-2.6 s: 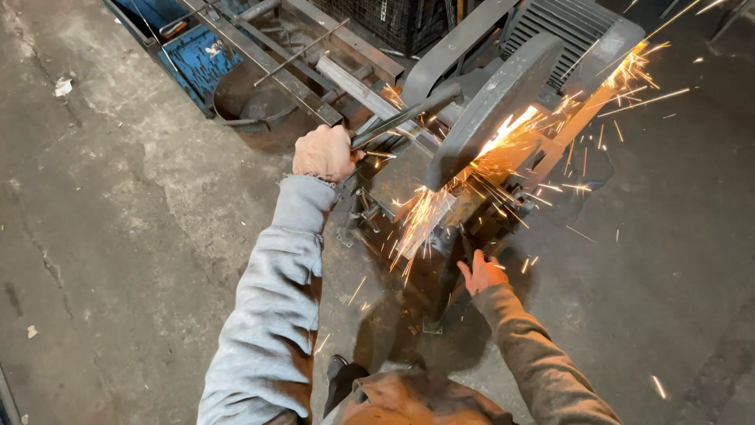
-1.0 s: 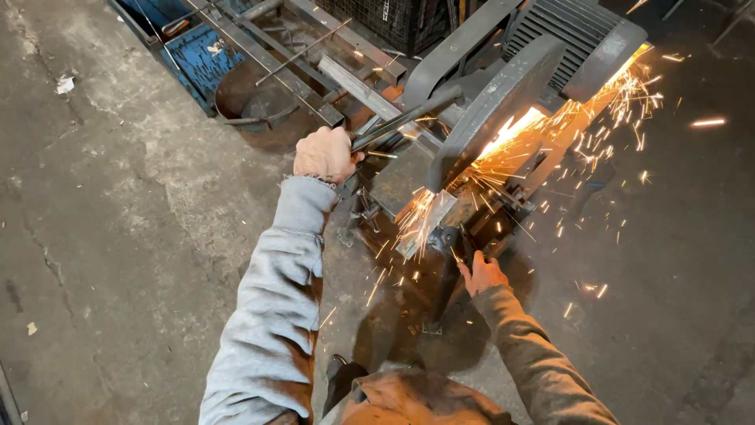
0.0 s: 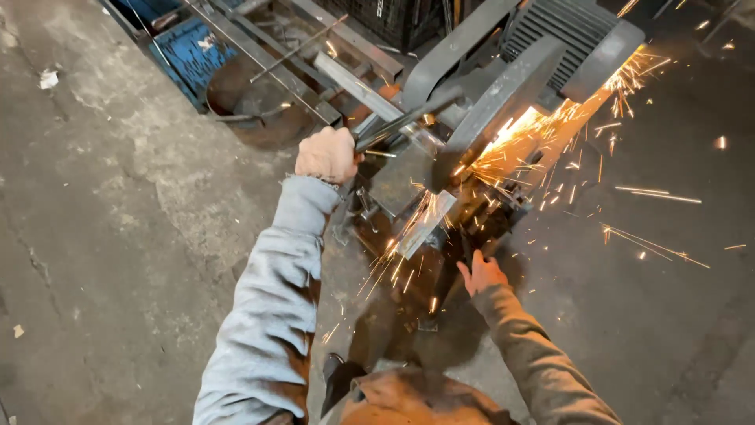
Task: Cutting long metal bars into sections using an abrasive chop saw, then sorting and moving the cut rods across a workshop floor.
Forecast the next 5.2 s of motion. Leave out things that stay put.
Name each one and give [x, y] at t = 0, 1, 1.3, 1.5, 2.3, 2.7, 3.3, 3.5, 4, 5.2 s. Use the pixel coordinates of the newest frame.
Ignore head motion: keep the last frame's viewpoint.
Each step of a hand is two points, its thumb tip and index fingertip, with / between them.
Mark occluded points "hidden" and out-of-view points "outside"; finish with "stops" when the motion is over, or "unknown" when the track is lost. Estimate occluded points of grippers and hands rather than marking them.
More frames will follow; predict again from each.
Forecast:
left hand: [362, 160]/[345, 153] [364, 162]/[349, 156] [364, 166]/[345, 160] [364, 169]/[344, 162] [364, 167]/[345, 161] [361, 167]/[345, 157] [354, 166]/[342, 160] stops

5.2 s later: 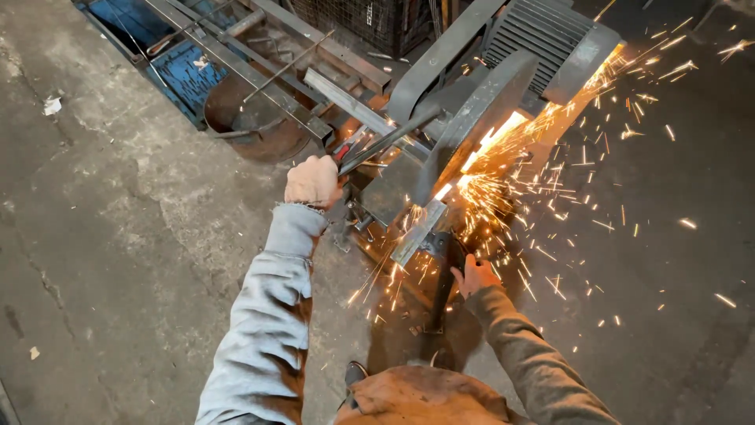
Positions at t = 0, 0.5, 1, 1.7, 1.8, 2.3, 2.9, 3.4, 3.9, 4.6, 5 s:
dark vise clamp lever: [459, 254] [459, 254] [460, 254] [472, 253] [481, 249] [493, 251] [489, 258] stops
right hand: [453, 269]/[470, 263] [453, 270]/[471, 262] [453, 269]/[470, 261] [466, 261]/[472, 262] [473, 256]/[481, 254] [484, 256]/[495, 252] [482, 264]/[490, 262] [478, 265]/[490, 269] [480, 264]/[491, 269] [481, 263]/[489, 259] [481, 264]/[490, 259]

